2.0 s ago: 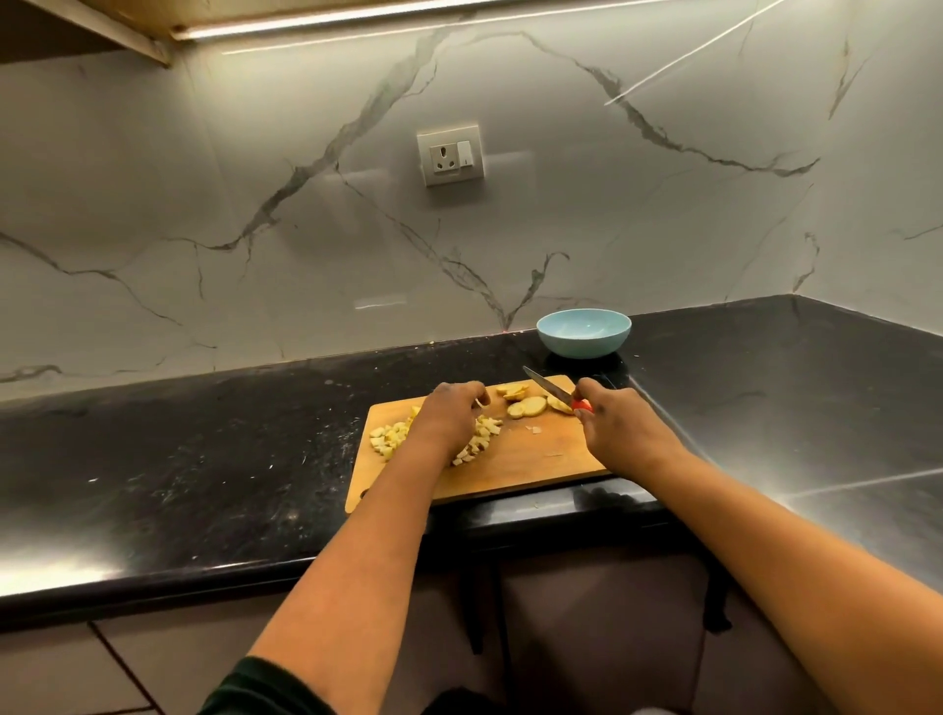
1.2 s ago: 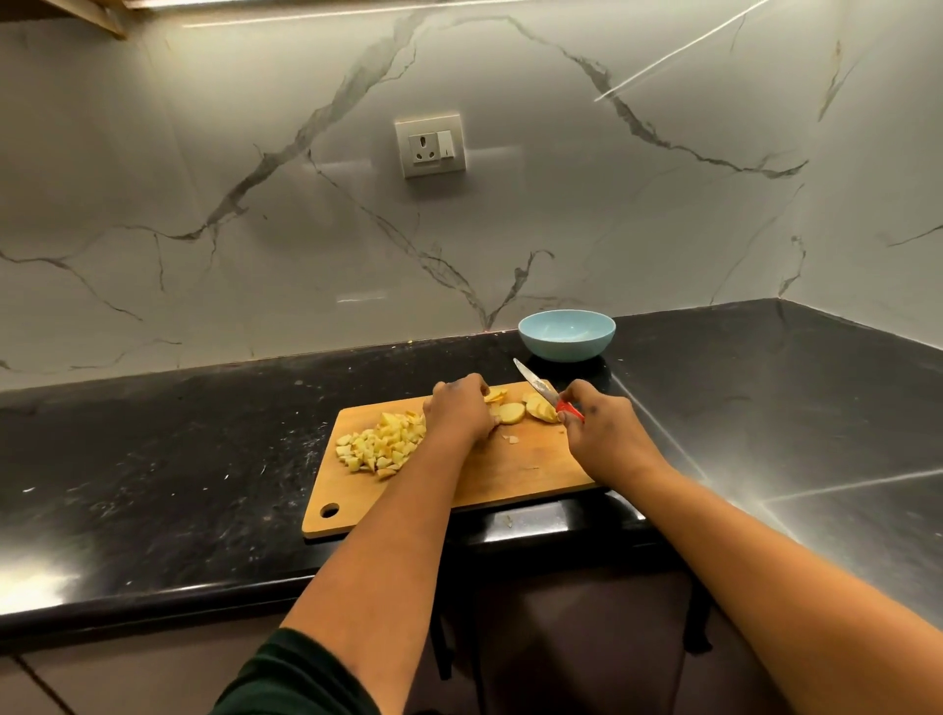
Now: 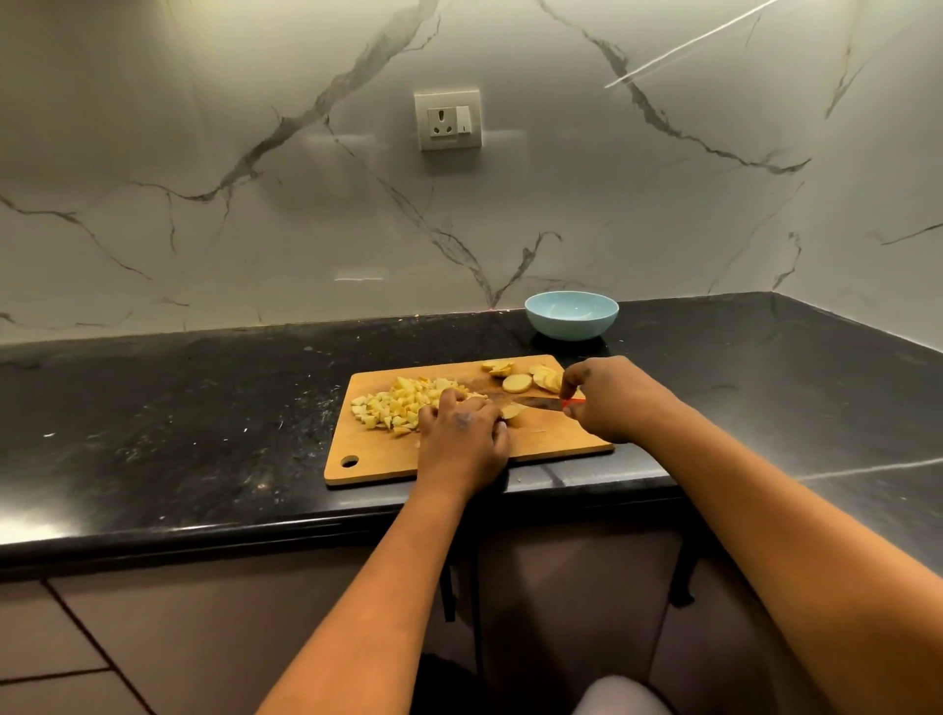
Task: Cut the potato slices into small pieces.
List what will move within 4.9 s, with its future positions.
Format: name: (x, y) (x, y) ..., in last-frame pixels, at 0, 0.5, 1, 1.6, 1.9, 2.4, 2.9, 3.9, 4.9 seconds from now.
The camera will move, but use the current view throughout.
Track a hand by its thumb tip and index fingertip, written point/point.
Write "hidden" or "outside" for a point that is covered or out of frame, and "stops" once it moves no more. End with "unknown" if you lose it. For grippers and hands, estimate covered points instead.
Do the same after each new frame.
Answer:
small knife with red handle: (554, 404) (553, 406) (547, 410) (552, 408) (557, 403) (554, 411) (553, 400) (558, 424) (540, 407)
left hand: (503, 418)/(499, 407) (505, 409)/(505, 404) (506, 413)/(507, 405) (501, 413)/(500, 393) (507, 410)/(496, 393) (529, 414)/(506, 389) (499, 400)/(495, 397) (497, 407)/(490, 391) (494, 400)/(489, 402)
right hand: (562, 407)/(554, 391) (565, 402)/(561, 394) (557, 412)/(551, 399) (575, 410)/(560, 390) (571, 409)/(561, 388) (575, 415)/(565, 392) (571, 408)/(559, 388) (582, 424)/(565, 406) (556, 417)/(542, 398)

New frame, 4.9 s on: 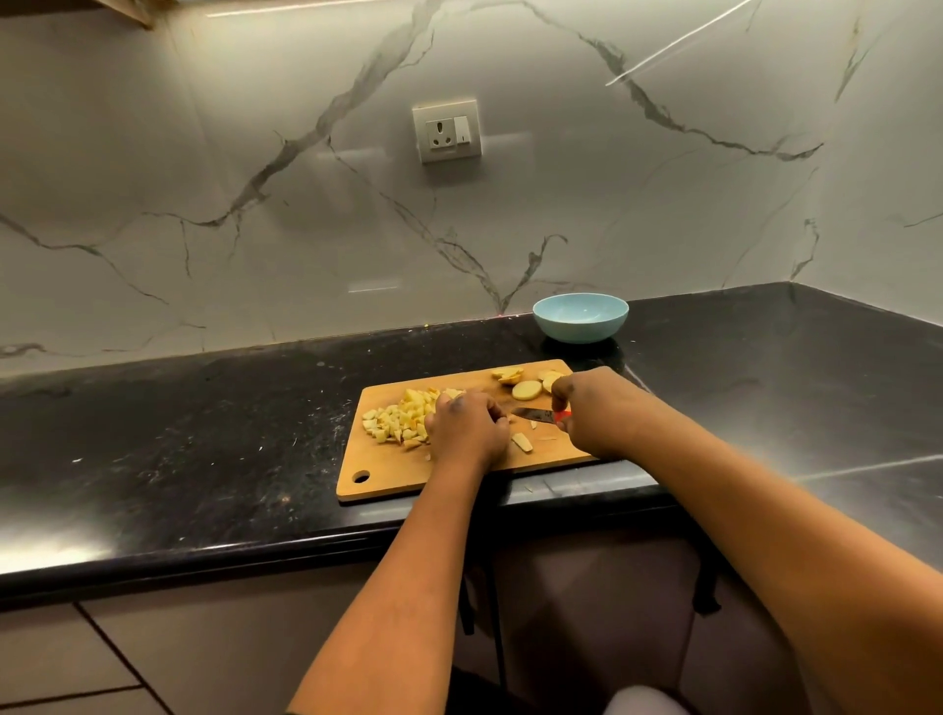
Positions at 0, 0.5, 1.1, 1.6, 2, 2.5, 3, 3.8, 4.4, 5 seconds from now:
small knife with red handle: (548, 416) (555, 430) (570, 405) (567, 404) (555, 410) (541, 426) (546, 409) (565, 410) (575, 403) (540, 429)
round potato slice: (520, 439) (521, 440) (523, 441) (528, 429) (515, 422) (507, 422) (506, 422) hidden hidden hidden
left hand: (503, 409)/(499, 411) (498, 411)/(492, 412) (525, 413)/(520, 409) (526, 444)/(536, 431) (515, 419)/(508, 413) (508, 414)/(502, 414) (497, 417)/(494, 414) (486, 417)/(487, 412) (526, 419)/(532, 414) (504, 416)/(504, 415)
right hand: (565, 425)/(550, 406) (579, 435)/(557, 415) (583, 408)/(574, 395) (582, 409)/(573, 395) (569, 412)/(561, 399) (568, 448)/(545, 424) (567, 423)/(552, 398) (579, 416)/(569, 403) (595, 407)/(585, 393) (563, 448)/(544, 418)

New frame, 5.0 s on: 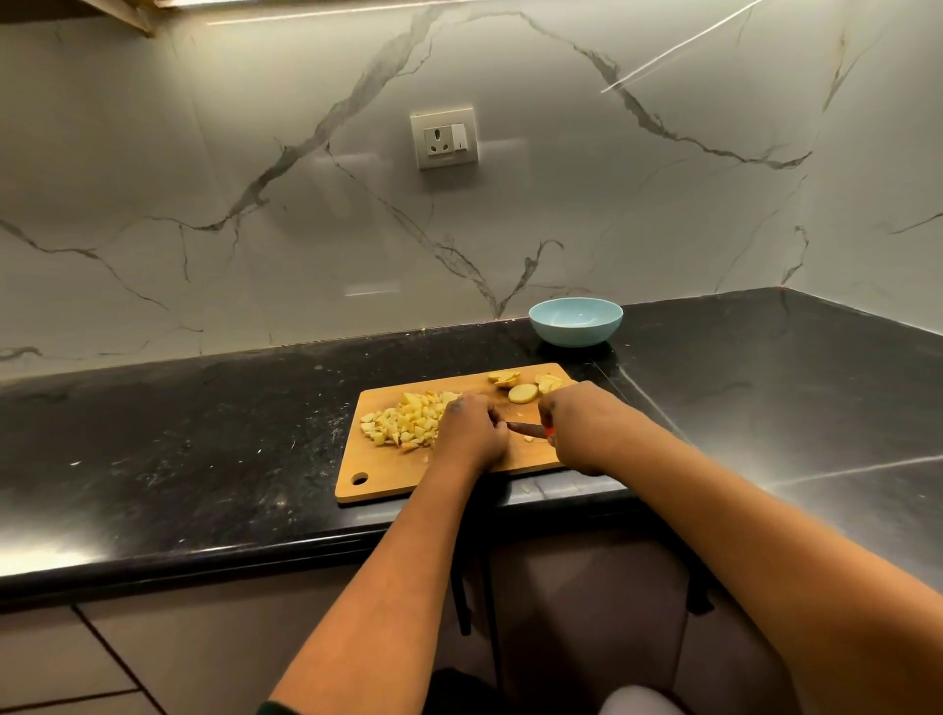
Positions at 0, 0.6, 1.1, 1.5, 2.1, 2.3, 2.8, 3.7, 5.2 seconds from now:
small knife with red handle: (536, 431) (571, 393) (563, 406) (566, 402) (573, 400) (574, 401) (586, 388) (576, 389) (529, 420)
round potato slice: (523, 392) (523, 392) (523, 392) (523, 392) (523, 392) (523, 392) (527, 392) (524, 412) (516, 422)
left hand: (501, 418)/(501, 417) (481, 410)/(488, 397) (495, 410)/(499, 407) (532, 423)/(530, 415) (526, 413)/(522, 402) (515, 412)/(514, 408) (518, 386)/(486, 360) (521, 408)/(501, 404) (512, 419)/(508, 417)
right hand: (559, 450)/(540, 421) (595, 398)/(581, 383) (587, 409)/(573, 394) (591, 408)/(577, 391) (598, 406)/(583, 389) (597, 406)/(582, 389) (607, 397)/(594, 379) (598, 399)/(584, 378) (563, 441)/(542, 434)

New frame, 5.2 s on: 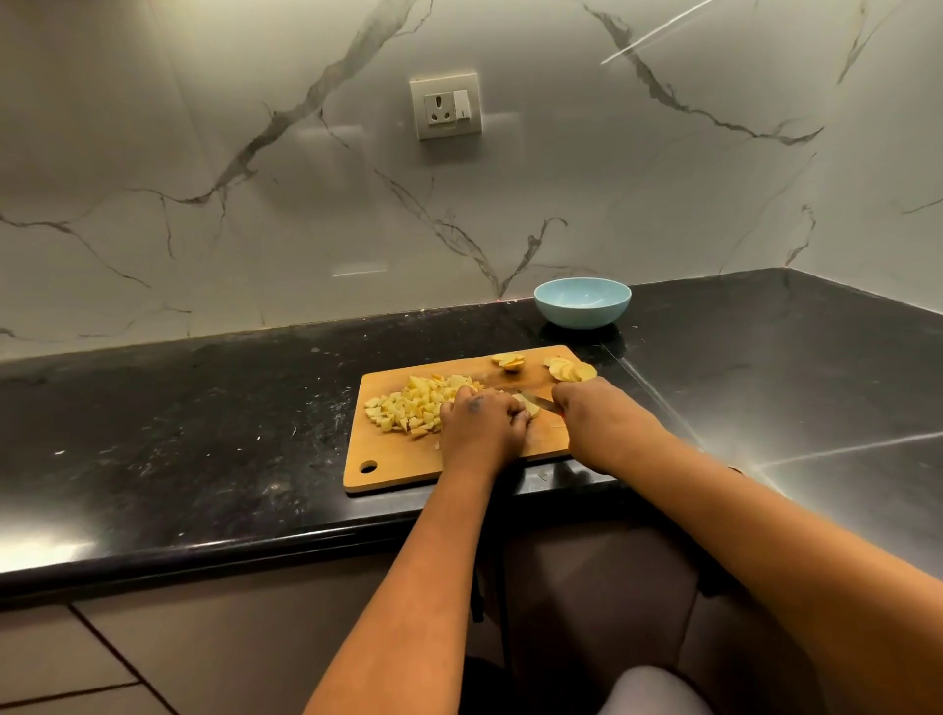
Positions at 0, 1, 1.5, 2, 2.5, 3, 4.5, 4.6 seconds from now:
small knife with red handle: (547, 405) (541, 407) (537, 406) (574, 425) (539, 411) (564, 421) (581, 420) (577, 419)
left hand: (525, 404)/(520, 402) (507, 412)/(516, 409) (509, 410)/(514, 406) (511, 414)/(515, 403) (504, 416)/(495, 381) (512, 416)/(506, 395) (530, 402)/(525, 395) (531, 405)/(526, 381)
right hand: (582, 427)/(560, 420) (565, 420)/(556, 417) (565, 425)/(552, 421) (599, 432)/(581, 406) (560, 434)/(547, 420) (593, 434)/(570, 407) (601, 434)/(593, 423) (595, 433)/(589, 421)

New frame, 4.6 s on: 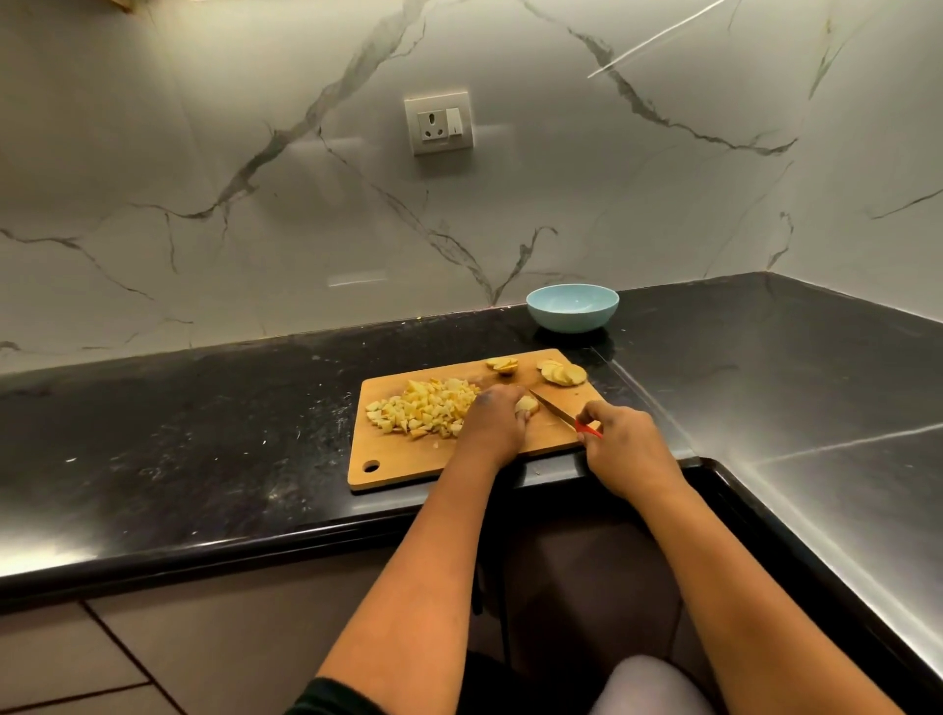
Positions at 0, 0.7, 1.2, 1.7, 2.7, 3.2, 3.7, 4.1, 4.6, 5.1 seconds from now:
small knife with red handle: (567, 417) (558, 414) (543, 407) (578, 410) (570, 432) (545, 417) (530, 415) (577, 416) (596, 381) (559, 385)
left hand: (525, 405)/(520, 382) (527, 403)/(517, 397) (525, 403)/(518, 399) (524, 407)/(517, 405) (518, 406)/(515, 404) (514, 406)/(513, 404) (514, 407)/(513, 407) (533, 419)/(529, 383) (528, 389)/(517, 370) (525, 392)/(522, 377)
right hand: (584, 430)/(579, 419) (571, 420)/(569, 417) (563, 414)/(556, 418) (593, 421)/(591, 414) (594, 457)/(599, 459) (558, 428)/(560, 420) (553, 428)/(540, 425) (586, 418)/(596, 421) (617, 384)/(621, 385) (570, 391)/(576, 391)

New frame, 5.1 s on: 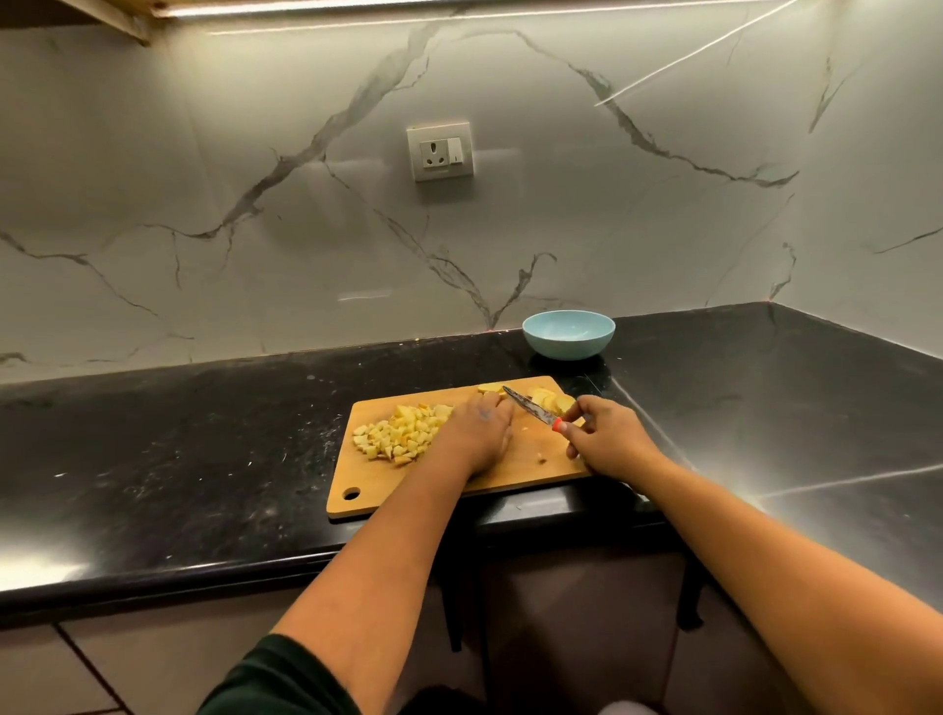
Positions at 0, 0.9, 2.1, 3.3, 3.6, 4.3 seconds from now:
small knife with red handle: (545, 416) (555, 404) (552, 405) (556, 405) (553, 404) (563, 428)
small potato slice: (492, 388) (492, 388) hidden (517, 414) (526, 438) (532, 436)
left hand: (512, 421)/(511, 405) (521, 430)/(524, 427) (510, 386)/(509, 382) (509, 410)/(516, 395) (528, 425)/(511, 428) (537, 438)/(518, 427)
right hand: (556, 423)/(563, 423) (563, 408)/(564, 412) (560, 406)/(561, 412) (573, 408)/(567, 419) (559, 409)/(563, 408) (579, 439)/(579, 433)

